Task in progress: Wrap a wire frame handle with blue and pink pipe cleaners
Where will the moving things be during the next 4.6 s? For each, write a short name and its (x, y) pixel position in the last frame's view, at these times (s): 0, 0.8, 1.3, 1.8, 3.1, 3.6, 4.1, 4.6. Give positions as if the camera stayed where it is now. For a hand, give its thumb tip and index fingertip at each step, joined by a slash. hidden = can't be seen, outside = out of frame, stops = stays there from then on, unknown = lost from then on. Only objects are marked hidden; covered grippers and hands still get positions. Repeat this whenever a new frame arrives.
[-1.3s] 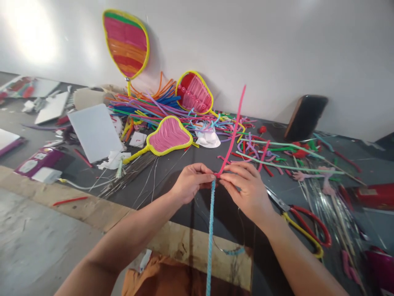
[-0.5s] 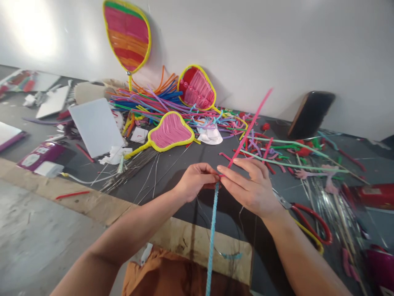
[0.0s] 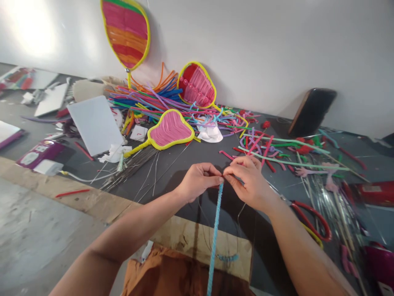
wire frame with blue-wrapped handle: (215, 230) (213, 235) (213, 233) (212, 231) (215, 232) (216, 233) (213, 238) (217, 253)
long pink pipe cleaner: (249, 150) (251, 150) (242, 150) (257, 154) (231, 150) (230, 150) (228, 150) (238, 156)
left hand: (227, 179)/(220, 177) (226, 180)/(213, 176) (222, 174)/(219, 168) (222, 172)/(218, 167) (217, 174)/(215, 176) (216, 178)/(212, 179) (214, 182)/(208, 184) (216, 193)/(212, 195)
right hand: (227, 174)/(225, 178) (227, 173)/(224, 179) (238, 157)/(230, 156) (233, 170)/(228, 171) (216, 189)/(218, 195) (216, 192)/(218, 196) (216, 190)/(220, 195) (227, 180)/(221, 175)

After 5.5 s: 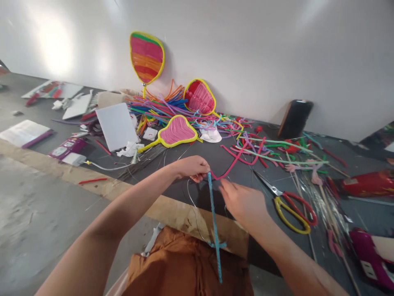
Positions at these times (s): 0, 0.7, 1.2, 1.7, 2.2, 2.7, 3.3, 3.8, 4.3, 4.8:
wire frame with blue-wrapped handle: (214, 222) (213, 227) (214, 229) (215, 226) (222, 222) (229, 220) (233, 222) (227, 193) (225, 188) (220, 187)
long pink pipe cleaner: (236, 160) (216, 175) (241, 192) (246, 173) (266, 226) (284, 221) (281, 223) (305, 220) (295, 221) (280, 221)
left hand: (213, 173)/(207, 175) (211, 180)/(209, 183) (213, 181)/(211, 185) (216, 179)/(212, 181) (228, 178)/(224, 180) (236, 172)/(229, 179) (236, 185)/(231, 181) (228, 167)/(226, 171) (221, 182)/(220, 182) (209, 199)/(205, 185)
right hand: (226, 186)/(223, 181) (219, 174)/(217, 177) (229, 170)/(229, 171) (256, 161)/(249, 155) (229, 180)/(223, 179) (233, 179)/(231, 184) (237, 176)/(236, 184) (262, 158)/(259, 163) (258, 159)/(255, 164) (254, 161)/(251, 165)

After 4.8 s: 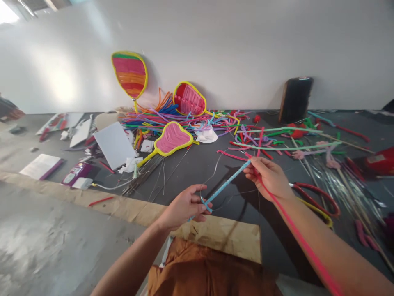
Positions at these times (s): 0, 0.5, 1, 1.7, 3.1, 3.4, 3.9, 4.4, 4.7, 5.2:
wire frame with blue-wrapped handle: (220, 190) (219, 183) (215, 187) (208, 191) (200, 197) (190, 178) (201, 134) (197, 138) (196, 137) (212, 139)
long pink pipe cleaner: (289, 220) (273, 211) (276, 214) (261, 214) (278, 214) (255, 179) (244, 94) (226, 93) (224, 94) (253, 95)
short pink pipe cleaner piece: hidden hidden hidden hidden hidden hidden hidden (242, 145) (303, 137) (224, 163)
left hand: (210, 206)/(206, 190) (201, 201)/(195, 196) (195, 204)/(190, 199) (187, 207)/(183, 202) (172, 211)/(175, 205) (172, 197)/(173, 190) (200, 153)/(195, 149) (200, 155)/(194, 152) (200, 155)/(195, 154) (210, 162)/(205, 159)
right hand: (251, 158)/(250, 162) (254, 157)/(248, 162) (252, 161)/(246, 166) (247, 167)/(239, 172) (244, 188)/(237, 183) (257, 161)/(251, 151) (256, 148)/(250, 146) (245, 147)/(240, 147) (294, 136)/(294, 142) (225, 166)/(224, 168)

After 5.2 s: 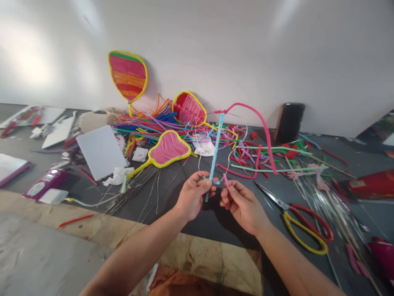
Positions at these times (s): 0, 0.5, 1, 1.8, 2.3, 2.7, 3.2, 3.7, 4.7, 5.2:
wire frame with blue-wrapped handle: (215, 156) (224, 160) (236, 167) (236, 167) (218, 159) (222, 163) stops
long pink pipe cleaner: (261, 118) (282, 122) (283, 132) (282, 135) (260, 124) (266, 132) (268, 130) (273, 128) (264, 130) (267, 135)
short pink pipe cleaner piece: (227, 183) (233, 184) (242, 185) (243, 184) (247, 176) (240, 176) (232, 184) (231, 185) (238, 178) (242, 174)
left hand: (213, 182)/(206, 176) (219, 187)/(212, 185) (226, 192)/(219, 190) (227, 193)/(224, 194) (215, 181)/(212, 186) (219, 184)/(214, 188) (220, 185)/(215, 188) (221, 185)/(217, 188) (217, 182)/(213, 185) (219, 184)/(214, 185)
right hand: (228, 186)/(226, 188) (226, 188)/(226, 179) (225, 186)/(225, 188) (226, 185)/(226, 187) (240, 178)/(233, 176) (238, 177)/(231, 174) (224, 185)/(222, 188) (224, 186)/(224, 191) (232, 181)/(224, 180) (235, 177)/(231, 178)

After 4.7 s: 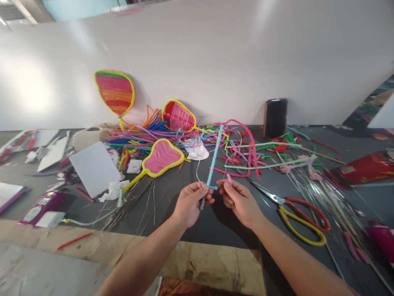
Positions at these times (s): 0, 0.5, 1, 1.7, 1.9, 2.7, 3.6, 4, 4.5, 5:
long pink pipe cleaner: (247, 131) (252, 135) (255, 139) (252, 136) (247, 135) (251, 132) (250, 130) (237, 131) (244, 131) (247, 134)
right hand: (224, 183)/(217, 183) (227, 179)/(224, 180) (226, 180)/(226, 184) (222, 182)/(222, 187) (217, 187)/(218, 190) (217, 187)/(219, 193) (218, 187)/(217, 188) (219, 186)/(216, 186) (217, 187)/(217, 191) (217, 187)/(216, 193)

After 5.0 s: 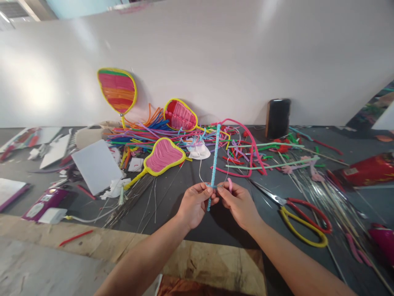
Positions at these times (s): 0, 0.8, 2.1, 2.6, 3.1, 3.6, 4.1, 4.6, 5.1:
wire frame with blue-wrapped handle: (214, 166) (202, 157) (196, 164) (196, 163) (194, 162) (192, 162) (193, 163) (193, 165) (196, 168)
long pink pipe cleaner: (249, 133) (228, 120) (222, 128) (221, 121) (218, 119) (213, 124) (214, 126) (213, 127) (221, 136)
short pink pipe cleaner piece: (230, 185) (226, 181) (226, 181) (208, 217) (205, 211) (214, 202) (213, 204) stops
left hand: (214, 188)/(211, 189) (203, 180)/(202, 183) (198, 180)/(194, 186) (202, 183)/(197, 189) (199, 181)/(196, 186) (196, 177)/(193, 179) (196, 177)/(194, 180) (197, 179)/(194, 181) (199, 180)/(193, 185)
right hand: (219, 187)/(218, 192) (230, 184)/(227, 184) (231, 188)/(227, 184) (203, 206)/(205, 213) (204, 211)/(203, 212) (214, 200)/(211, 203) (213, 202)/(211, 206) stops

